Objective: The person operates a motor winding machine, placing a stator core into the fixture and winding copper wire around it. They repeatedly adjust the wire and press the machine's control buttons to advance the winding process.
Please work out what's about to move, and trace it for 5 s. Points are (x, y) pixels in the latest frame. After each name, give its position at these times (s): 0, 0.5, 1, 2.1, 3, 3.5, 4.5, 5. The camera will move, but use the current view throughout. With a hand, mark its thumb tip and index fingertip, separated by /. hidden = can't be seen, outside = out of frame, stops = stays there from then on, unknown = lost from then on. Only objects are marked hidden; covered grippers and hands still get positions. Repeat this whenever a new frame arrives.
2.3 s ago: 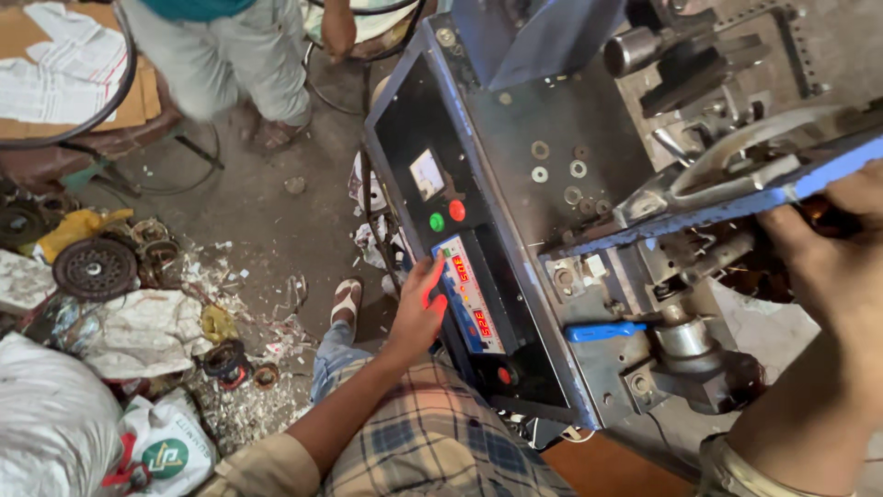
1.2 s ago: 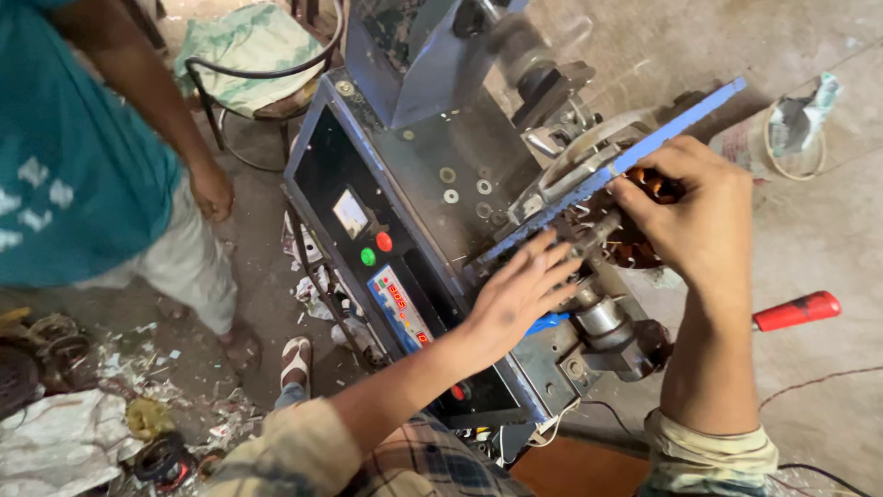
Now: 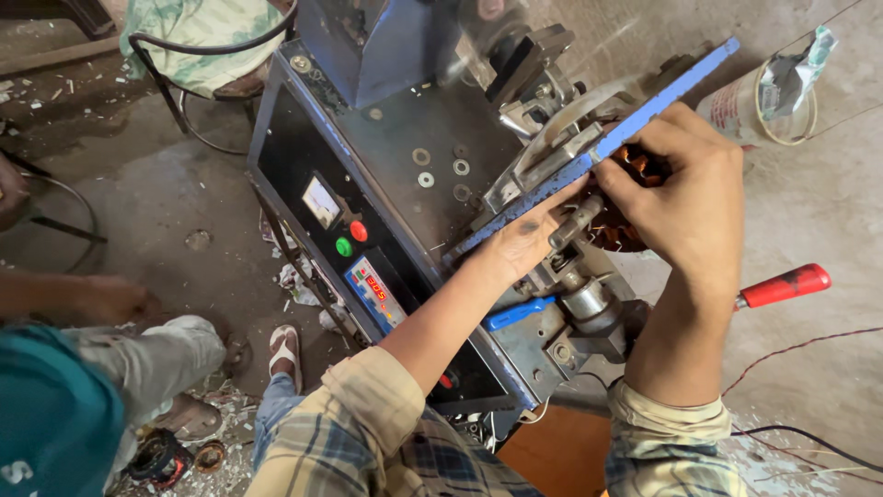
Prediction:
left hand: (550, 204)/(570, 157) (578, 180)/(580, 158) (575, 183)/(580, 161) (575, 179)/(577, 157) (574, 180)/(576, 158) (575, 179)/(577, 158) (567, 182)/(577, 164) (575, 177)/(580, 158)

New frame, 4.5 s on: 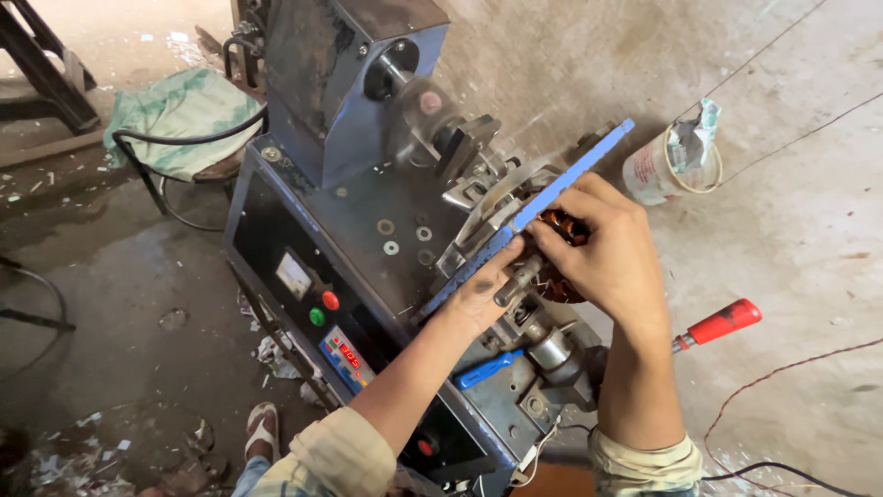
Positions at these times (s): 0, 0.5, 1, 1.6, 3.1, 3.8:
left hand: (519, 242)/(527, 225) (525, 237)/(529, 220) (520, 243)/(526, 221) (492, 271)/(523, 223) (516, 225)/(527, 208) (520, 222)/(525, 206)

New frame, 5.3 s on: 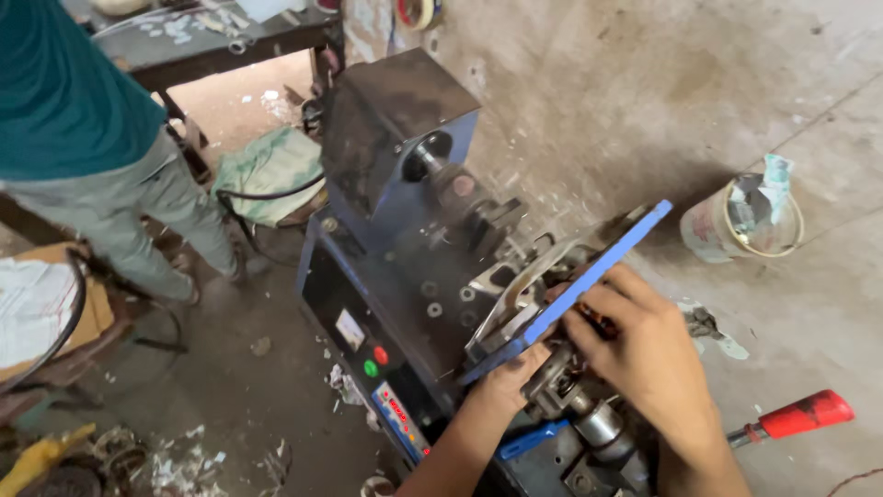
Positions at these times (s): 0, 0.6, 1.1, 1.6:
stator core with copper windings: (590, 338) (605, 314) (589, 341) (589, 337)
left hand: (530, 348)/(554, 302) (558, 295)/(563, 273) (537, 328)/(566, 294) (527, 333)/(566, 298)
right hand: (569, 318)/(570, 292) (565, 289)/(573, 265) (566, 319)/(564, 293) (561, 316)/(557, 293)

